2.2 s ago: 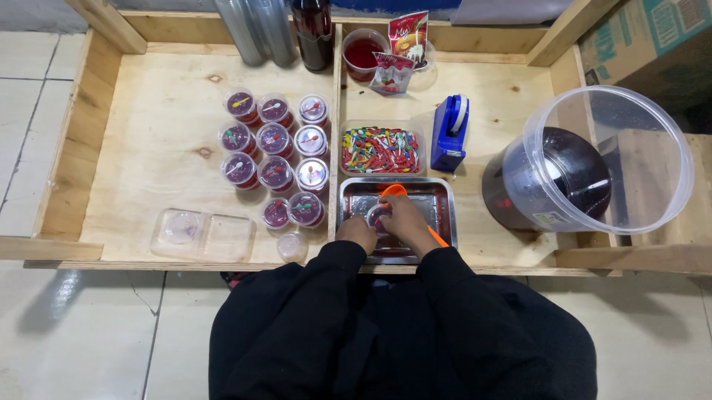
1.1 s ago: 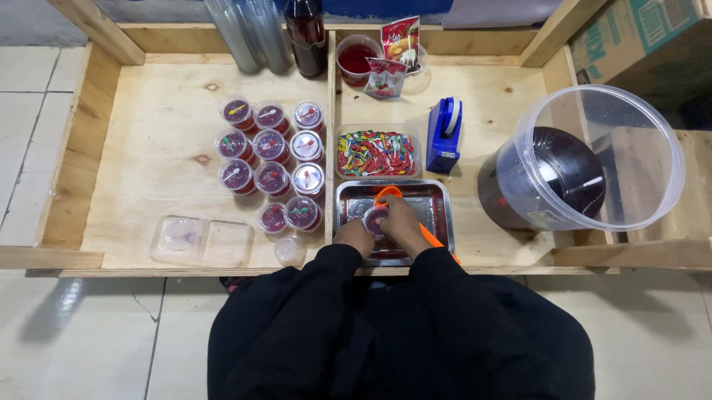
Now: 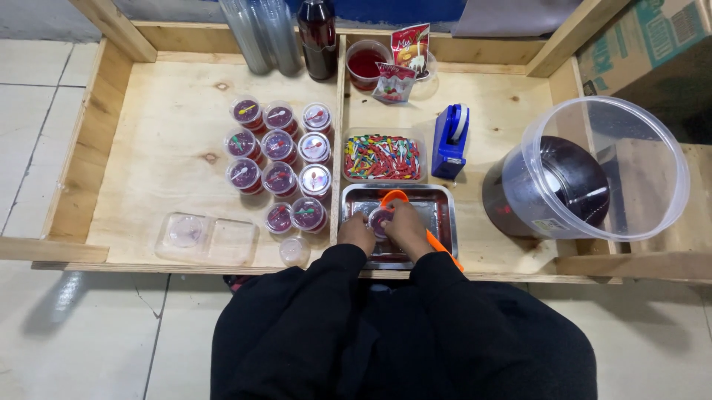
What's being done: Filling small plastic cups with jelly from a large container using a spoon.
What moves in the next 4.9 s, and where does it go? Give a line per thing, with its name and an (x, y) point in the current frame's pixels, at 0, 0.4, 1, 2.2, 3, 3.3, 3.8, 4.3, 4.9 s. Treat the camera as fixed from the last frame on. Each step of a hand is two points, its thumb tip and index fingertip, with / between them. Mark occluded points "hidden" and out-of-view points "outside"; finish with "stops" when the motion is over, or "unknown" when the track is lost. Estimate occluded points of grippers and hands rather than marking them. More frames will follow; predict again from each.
tiny colored plastic spoon: hidden hidden hidden (378, 186) (386, 212) (385, 211) (421, 170) (448, 151) (445, 156)
left hand: (370, 228)/(366, 223) (371, 212)/(367, 210) (381, 152)/(381, 151) (377, 193)/(375, 190) (377, 218)/(375, 215) (380, 217)/(377, 212) (429, 176)/(425, 174) (449, 155)/(448, 152) (450, 160)/(448, 160)
right hand: (383, 225)/(389, 208) (397, 208)/(398, 200) (403, 147)/(400, 145) (390, 193)/(386, 189) (393, 218)/(392, 217) (396, 215)/(393, 214) (467, 160)/(466, 160) (463, 150)/(462, 150) (467, 149)/(465, 150)

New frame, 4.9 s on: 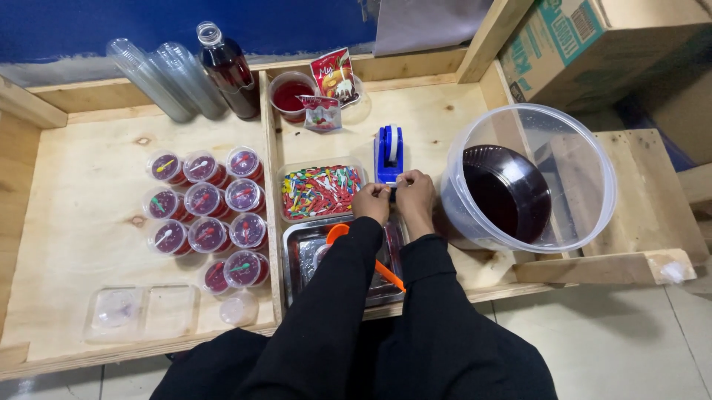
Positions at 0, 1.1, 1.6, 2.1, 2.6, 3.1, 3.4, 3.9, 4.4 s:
small lidded cup of red jelly: (323, 256) (323, 256) (323, 256) (323, 256) (323, 256) (323, 256) (323, 256) (334, 272) (332, 272)
tiny colored plastic spoon: (384, 188) (385, 192) (387, 197) (340, 242) (320, 263) (324, 263) stops
strip of clear tape: (394, 186) (393, 191) (397, 196) (360, 227) (326, 260) stops
left hand: (389, 192)/(388, 191) (389, 195)/(391, 196) (392, 200)/(392, 198) (345, 254)/(347, 244) (315, 272)/(317, 265) (318, 271)/(321, 265) (315, 270)/(318, 264) (319, 276)/(321, 272) (320, 271)/(317, 272)
right hand: (401, 181)/(400, 182) (394, 191)/(410, 181) (402, 196)/(417, 185) (374, 224)/(375, 216) (338, 264)/(331, 260) (335, 267)/(333, 260) (337, 263)/(335, 258) (338, 264)/(335, 259) (335, 268)/(334, 264)

